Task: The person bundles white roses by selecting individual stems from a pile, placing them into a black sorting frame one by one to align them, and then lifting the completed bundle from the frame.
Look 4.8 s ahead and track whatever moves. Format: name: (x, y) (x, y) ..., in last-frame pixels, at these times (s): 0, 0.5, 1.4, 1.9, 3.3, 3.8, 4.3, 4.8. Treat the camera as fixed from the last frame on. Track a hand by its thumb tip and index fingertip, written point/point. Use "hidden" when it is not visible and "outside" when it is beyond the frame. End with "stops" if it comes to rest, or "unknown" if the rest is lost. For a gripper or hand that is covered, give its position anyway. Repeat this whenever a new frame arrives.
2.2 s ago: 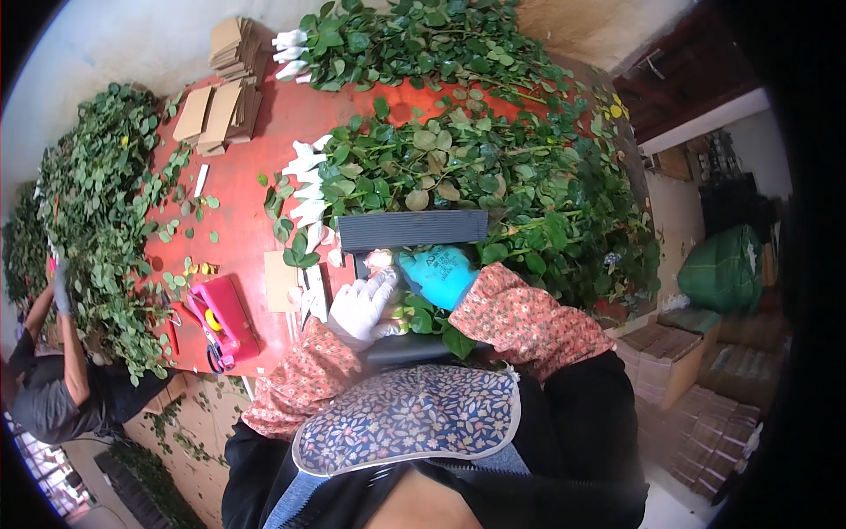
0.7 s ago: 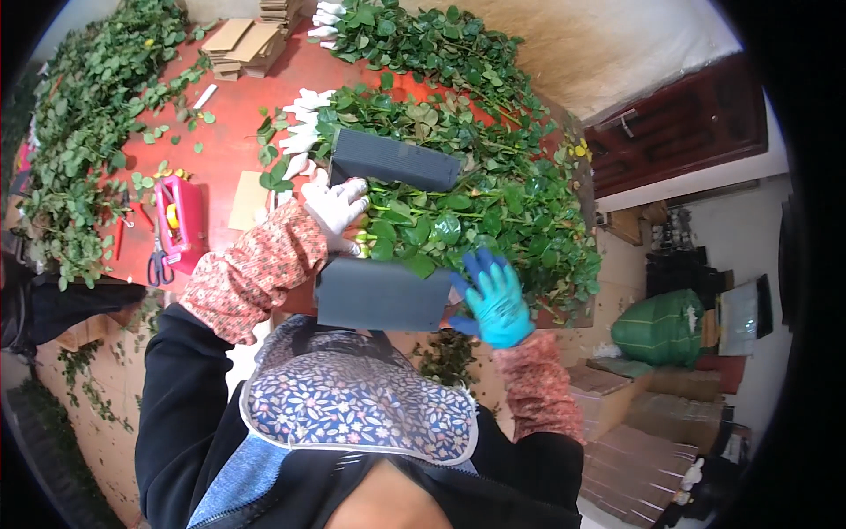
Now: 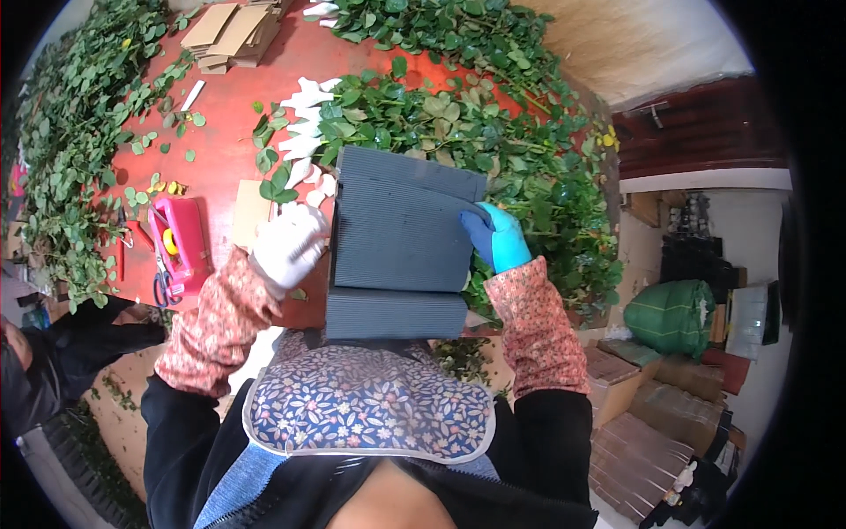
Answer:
black corrugated wrapping sheet: (400, 238) (398, 247) (413, 264) (402, 269) (356, 273) (376, 274) (378, 305) (353, 298)
brown cardboard piece: (252, 212) (252, 212) (252, 212) (252, 212) (242, 216) (315, 254) (369, 267) (344, 280)
left hand: (331, 250)/(339, 231) (367, 290)/(390, 265) (357, 299)/(369, 242) (365, 291)/(374, 243) (269, 225)/(243, 206) (292, 245)/(299, 226) (381, 241)/(375, 236) (346, 258)/(337, 247)
right hand: (468, 218)/(468, 209) (443, 239)/(452, 224) (473, 254)/(482, 231) (453, 258)/(448, 232) (389, 273)/(373, 236) (391, 271)/(376, 241) (410, 282)/(401, 246) (378, 294)/(368, 240)

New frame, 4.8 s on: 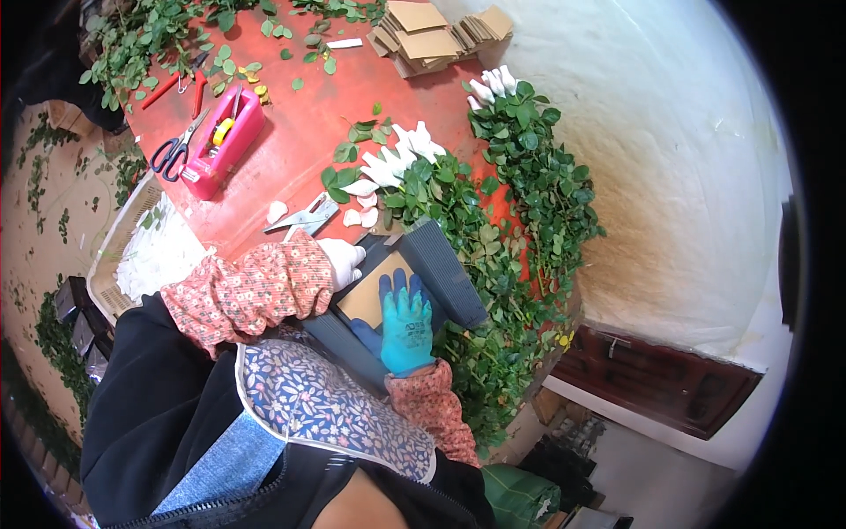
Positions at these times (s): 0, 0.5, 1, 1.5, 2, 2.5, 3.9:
black corrugated wrapping sheet: (370, 311) (361, 281) (399, 320) (378, 292) (376, 376) (355, 381) (344, 379)
brown cardboard piece: (381, 294) (376, 295) (410, 321) (388, 303) (371, 416) stops
left hand: (356, 276)/(351, 261) (335, 256)/(321, 257) (275, 318)/(265, 330) (358, 288)/(368, 262) (341, 313)/(347, 339) (340, 279)/(349, 273) (327, 289)/(339, 277)
right hand: (361, 320)/(388, 278) (367, 336)/(393, 290) (427, 313)/(420, 311) (378, 345)/(403, 298) (516, 364)/(498, 341) (384, 334)/(397, 323) (375, 333)/(390, 321)

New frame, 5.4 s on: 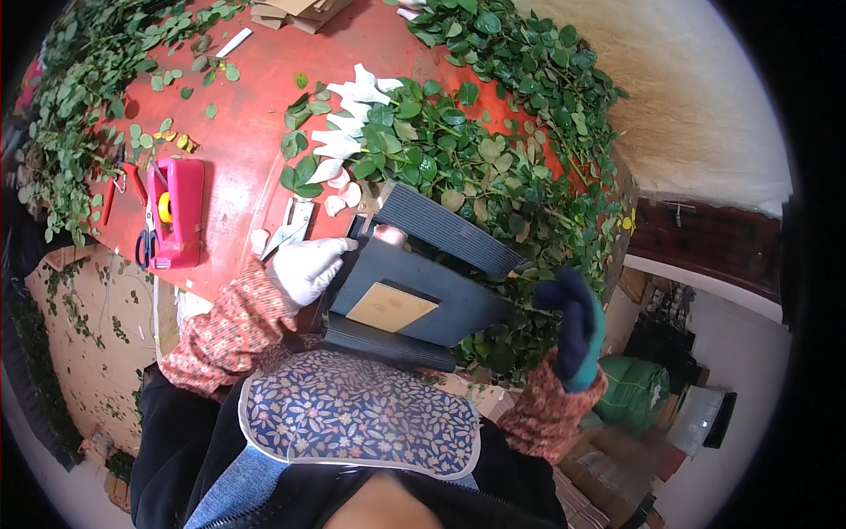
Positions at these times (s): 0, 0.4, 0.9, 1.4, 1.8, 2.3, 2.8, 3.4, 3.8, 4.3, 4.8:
black corrugated wrapping sheet: (430, 294) (412, 298) (416, 297) (404, 294) (405, 290) (407, 290) (402, 296) (443, 290) stops
brown cardboard piece: (391, 307) (388, 280) (388, 279) (387, 275) (388, 274) (386, 267) (380, 267) (397, 261) (399, 266) (391, 289) (387, 287)
left hand: (344, 264)/(355, 244) (356, 273)/(373, 248) (361, 266)/(367, 240) (352, 251)/(348, 234) (356, 251)/(353, 232) (344, 258)/(347, 233) (370, 290)/(393, 241) (380, 293)/(401, 240) (396, 276)/(406, 238) (382, 277)/(379, 250) (380, 268)/(382, 246)
right hand: (563, 311)/(554, 280) (419, 296)/(422, 262) (420, 297)/(426, 265) (398, 309)/(399, 276) (395, 309)/(379, 284) (396, 299)/(377, 277) (384, 304)/(379, 271) (390, 346)/(393, 319) (441, 327)/(434, 299) (492, 46)/(498, 17) (501, 50)/(492, 30)

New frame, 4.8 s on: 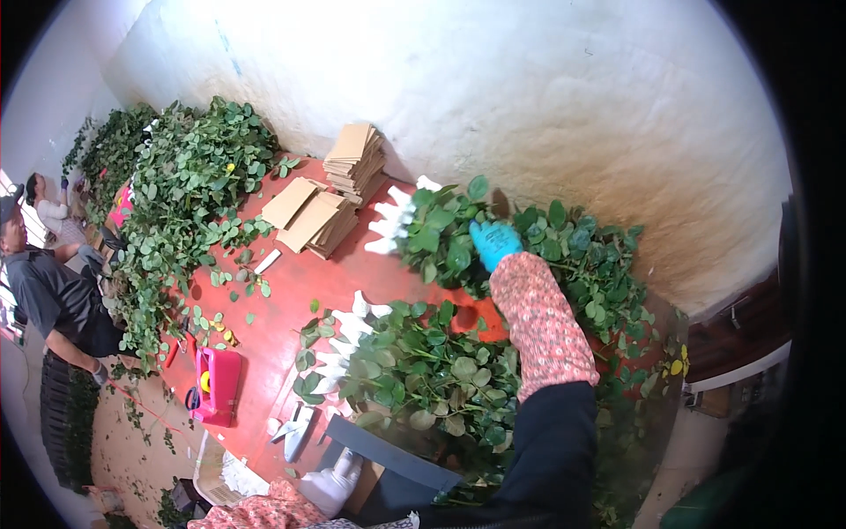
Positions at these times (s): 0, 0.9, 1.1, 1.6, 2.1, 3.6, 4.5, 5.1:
brown cardboard piece: (362, 483) (371, 469) (370, 471) (383, 475) (378, 474) (373, 478) (378, 477) (370, 476)
bunch of sleeved roses: (509, 249) (486, 290) stops
white-sleeved rose stem: hidden hidden hidden hidden hidden (474, 352) (445, 391) (468, 399)
left hand: (354, 467)/(356, 449) (354, 466)/(361, 446) (351, 464)/(359, 445) (362, 483)/(376, 452) (375, 466)/(373, 452) (360, 491)/(379, 462) (363, 491)/(372, 472) (362, 479)/(369, 475)
right hand: (487, 243)/(476, 223) (474, 377)/(474, 360) (463, 336)/(461, 325) (469, 330)/(482, 317) (454, 337)/(459, 327) (470, 354)/(476, 342) (457, 392)/(453, 383) (469, 400)/(467, 393)

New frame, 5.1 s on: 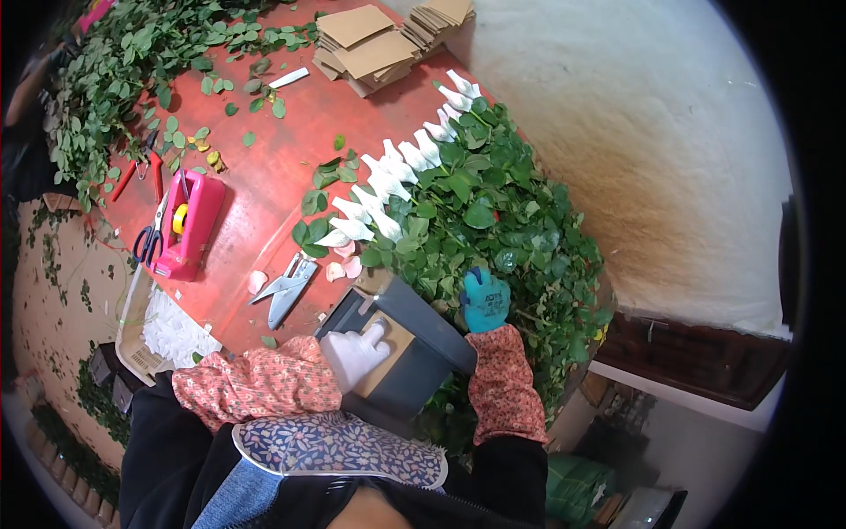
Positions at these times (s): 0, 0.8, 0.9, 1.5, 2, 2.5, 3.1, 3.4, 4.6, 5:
white-sleeved rose stem: (473, 288) (460, 266) (460, 266) hidden hidden hidden hidden hidden hidden hidden
white-sleeved rose stem: hidden hidden (495, 220) (484, 205) (536, 201) (562, 201) (556, 223) (709, 290) (426, 436) (426, 436)
left hand: (369, 355)/(378, 350) (359, 361)/(378, 349) (358, 361)/(377, 349) (360, 364)/(382, 348) (359, 370)/(381, 347) (355, 369)/(382, 348) (361, 368)/(387, 347) (357, 371)/(380, 350) (348, 386)/(375, 342) (356, 392)/(380, 345)
right hand: (468, 288)/(471, 282) (457, 279)/(469, 257) (483, 248)/(489, 231) (482, 217)/(484, 207) (529, 208)/(536, 197) (544, 203)/(554, 185) (555, 210)/(555, 205) (713, 307)/(708, 272) (451, 416)/(457, 392) (500, 224)/(511, 208)

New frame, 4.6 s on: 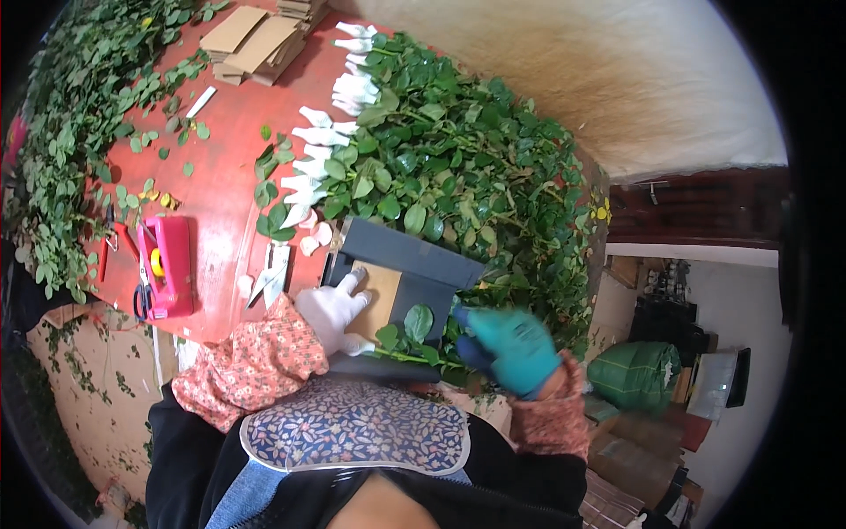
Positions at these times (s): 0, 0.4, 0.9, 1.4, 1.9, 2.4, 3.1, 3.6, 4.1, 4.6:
pair of white-sleeved roses: hidden (460, 145) (504, 163) (463, 161) (450, 157) (498, 312) (450, 322) (447, 319) (444, 323) (447, 328)
left hand: (361, 347)/(371, 294) (370, 349)/(377, 295) (363, 345)/(371, 292) (366, 347)/(369, 291) (367, 346)/(374, 291) (385, 298)/(397, 291) (362, 336)/(361, 270) (356, 345)/(378, 324) (356, 345)/(377, 324) (360, 332)/(367, 325)
right hand: (471, 338)/(466, 312) (451, 138)/(456, 120) (507, 181)/(504, 162) (461, 151)/(455, 149) (460, 165)/(455, 150) (539, 308)/(528, 288) (476, 318)/(468, 329) (480, 324)/(483, 315) (471, 335)/(478, 335) (514, 206)/(509, 189)

